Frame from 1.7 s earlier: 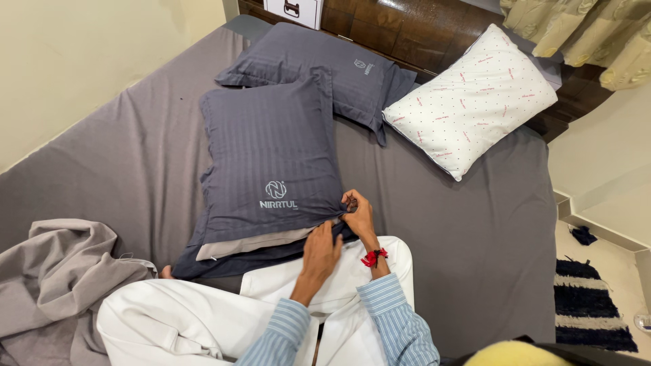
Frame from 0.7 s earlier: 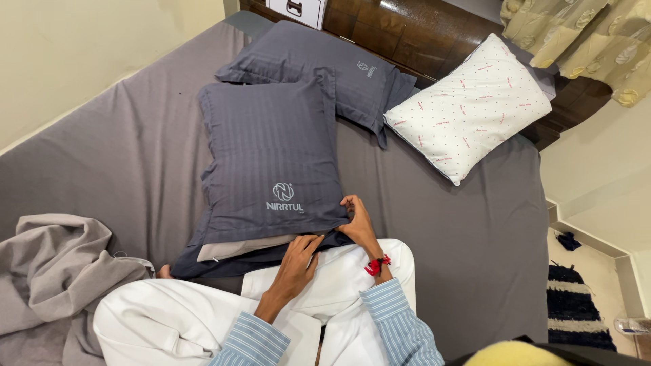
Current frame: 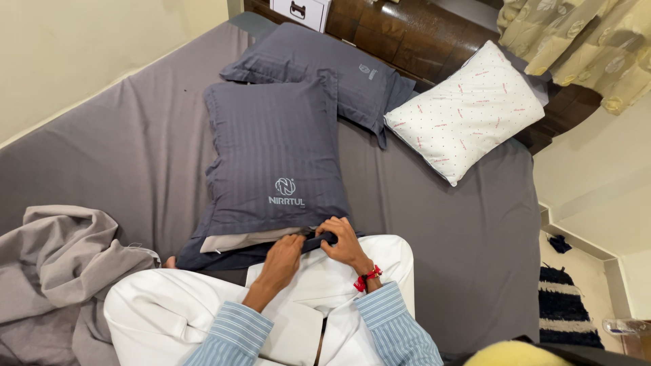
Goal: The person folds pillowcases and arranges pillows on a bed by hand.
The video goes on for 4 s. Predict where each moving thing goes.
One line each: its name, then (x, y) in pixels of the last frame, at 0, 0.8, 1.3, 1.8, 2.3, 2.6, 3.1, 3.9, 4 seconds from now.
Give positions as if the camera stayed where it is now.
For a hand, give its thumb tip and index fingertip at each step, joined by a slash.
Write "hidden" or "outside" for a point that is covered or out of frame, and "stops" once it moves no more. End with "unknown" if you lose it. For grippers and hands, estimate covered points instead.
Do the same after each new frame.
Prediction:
left hand: (301, 247)/(304, 239) (266, 258)/(275, 241) (267, 253)/(272, 241) (244, 251)/(245, 237) (241, 254)/(236, 239) (230, 257)/(230, 240) (221, 256)/(231, 241) (219, 244)/(221, 234) (219, 243)/(223, 235)
right hand: (323, 241)/(321, 237) (302, 252)/(293, 234) (278, 253)/(279, 245) (283, 250)/(267, 236) (255, 257)/(227, 233) (251, 259)/(214, 234) (247, 259)/(222, 237) (243, 252)/(223, 232) (247, 253)/(227, 233)

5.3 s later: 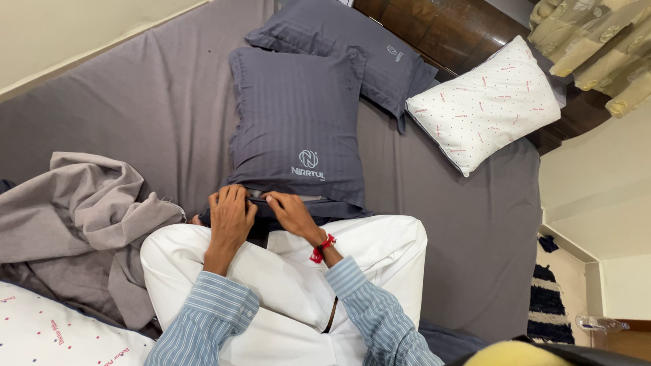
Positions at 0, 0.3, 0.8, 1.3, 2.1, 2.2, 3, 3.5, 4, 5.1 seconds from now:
left hand: (250, 202)/(246, 195) (250, 205)/(249, 193) (248, 215)/(240, 211) (251, 198)/(251, 171) (255, 184)/(254, 169) (253, 182)/(253, 169) (262, 189)/(261, 181) (258, 188)/(257, 180) (246, 178)/(244, 162) (252, 188)/(252, 175)
right hand: (268, 199)/(264, 197) (258, 195)/(254, 195) (255, 209)/(252, 203) (280, 197)/(277, 186) (302, 205)/(292, 188) (311, 203)/(300, 183) (357, 199)/(350, 195) (357, 200)/(354, 192) (360, 179)/(360, 176) (367, 190)/(359, 181)

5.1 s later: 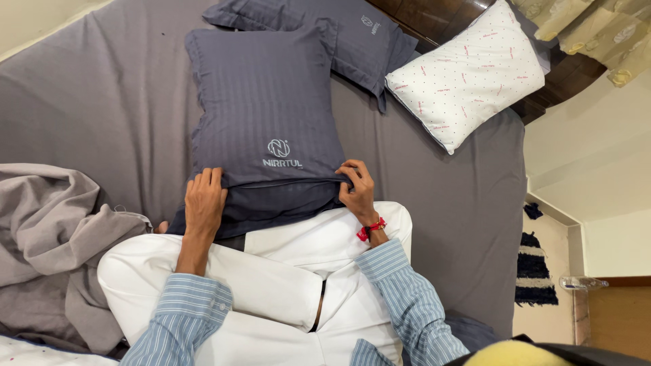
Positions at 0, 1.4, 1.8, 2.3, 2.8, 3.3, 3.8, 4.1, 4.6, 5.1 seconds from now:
left hand: (223, 187)/(221, 173) (245, 188)/(238, 176) (241, 187)/(236, 181) (243, 185)/(241, 180) (253, 193)/(252, 181) (207, 192)/(205, 174) (203, 192)/(205, 182) (204, 184)/(209, 182) (228, 191)/(225, 186) (205, 195)/(212, 194)
right hand: (348, 181)/(339, 171) (325, 189)/(327, 186) (330, 191)/(327, 180) (352, 192)/(348, 165) (351, 185)/(348, 174) (354, 180)/(352, 165) (356, 186)/(353, 167) (352, 178)/(353, 169) (347, 185)/(345, 174) (359, 183)/(355, 179)

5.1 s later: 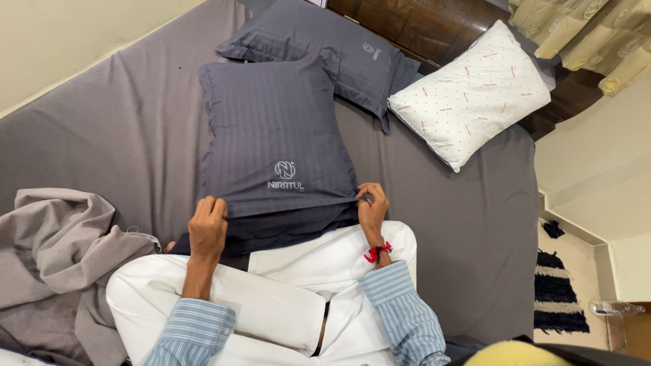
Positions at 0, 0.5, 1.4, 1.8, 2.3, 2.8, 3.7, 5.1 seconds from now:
dark grey striped pillow with NIRRTUL pillowcase: (274, 147) (275, 149) (252, 153) (262, 138) (259, 151) (258, 148) (262, 153) (257, 148)
left hand: (215, 214)/(222, 213) (209, 195)/(190, 201) (234, 229)/(208, 213) (233, 203)/(212, 170) (275, 220)/(271, 198) (263, 221)/(266, 204) (202, 216)/(204, 208) (271, 144)/(257, 118)
right hand: (363, 201)/(360, 197) (350, 187)/(351, 190) (335, 196)/(332, 173) (331, 198)/(330, 174) (317, 217)/(310, 191) (329, 204)/(322, 199) (343, 213)/(339, 205) (268, 156)/(274, 126)

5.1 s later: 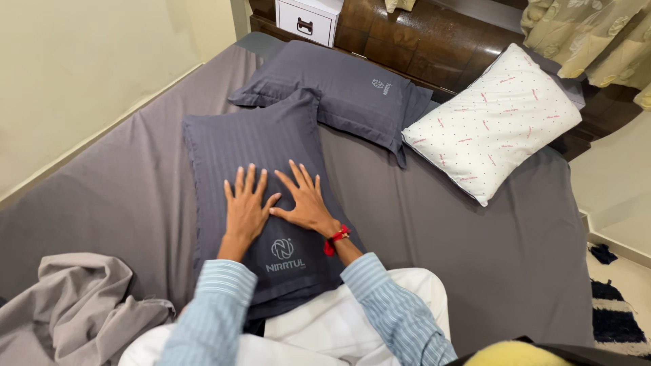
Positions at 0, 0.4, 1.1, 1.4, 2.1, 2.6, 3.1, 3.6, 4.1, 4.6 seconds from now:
dark grey striped pillow with NIRRTUL pillowcase: (262, 203) (267, 198) (264, 200) (266, 211) (294, 280) (284, 259) (286, 262) (286, 260) (287, 276) (280, 285)
left hand: (277, 197)/(262, 172) (281, 198)/(270, 175) (263, 208)/(231, 183) (239, 235)/(206, 222) (245, 351)/(226, 323) (281, 203)/(275, 181) (279, 196)/(254, 178) (251, 196)/(231, 180) (249, 213)/(239, 195) (286, 246)/(272, 216)
right hand: (274, 210)/(279, 178) (277, 214)/(283, 179) (294, 214)/(313, 183) (319, 227)/(335, 203) (375, 304)/(377, 285) (280, 201)/(282, 176) (286, 185)/(300, 165) (298, 181)/(312, 167) (320, 194)/(325, 180) (283, 239)/(283, 209)

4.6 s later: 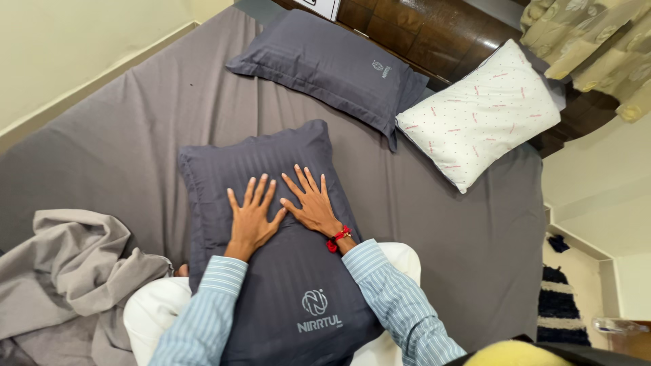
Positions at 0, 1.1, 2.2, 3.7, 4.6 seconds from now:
dark grey striped pillow with NIRRTUL pillowcase: (277, 244) (283, 250) (291, 247) (296, 195) (279, 193)
left hand: (285, 209)/(273, 180) (304, 284)/(283, 236) (270, 338)/(235, 301) (204, 191)/(180, 206) (171, 219)/(152, 224)
right hand: (282, 203)/(284, 174) (313, 265)/(316, 223) (350, 282)/(368, 243) (376, 197)/(387, 204) (388, 189)/(393, 187)

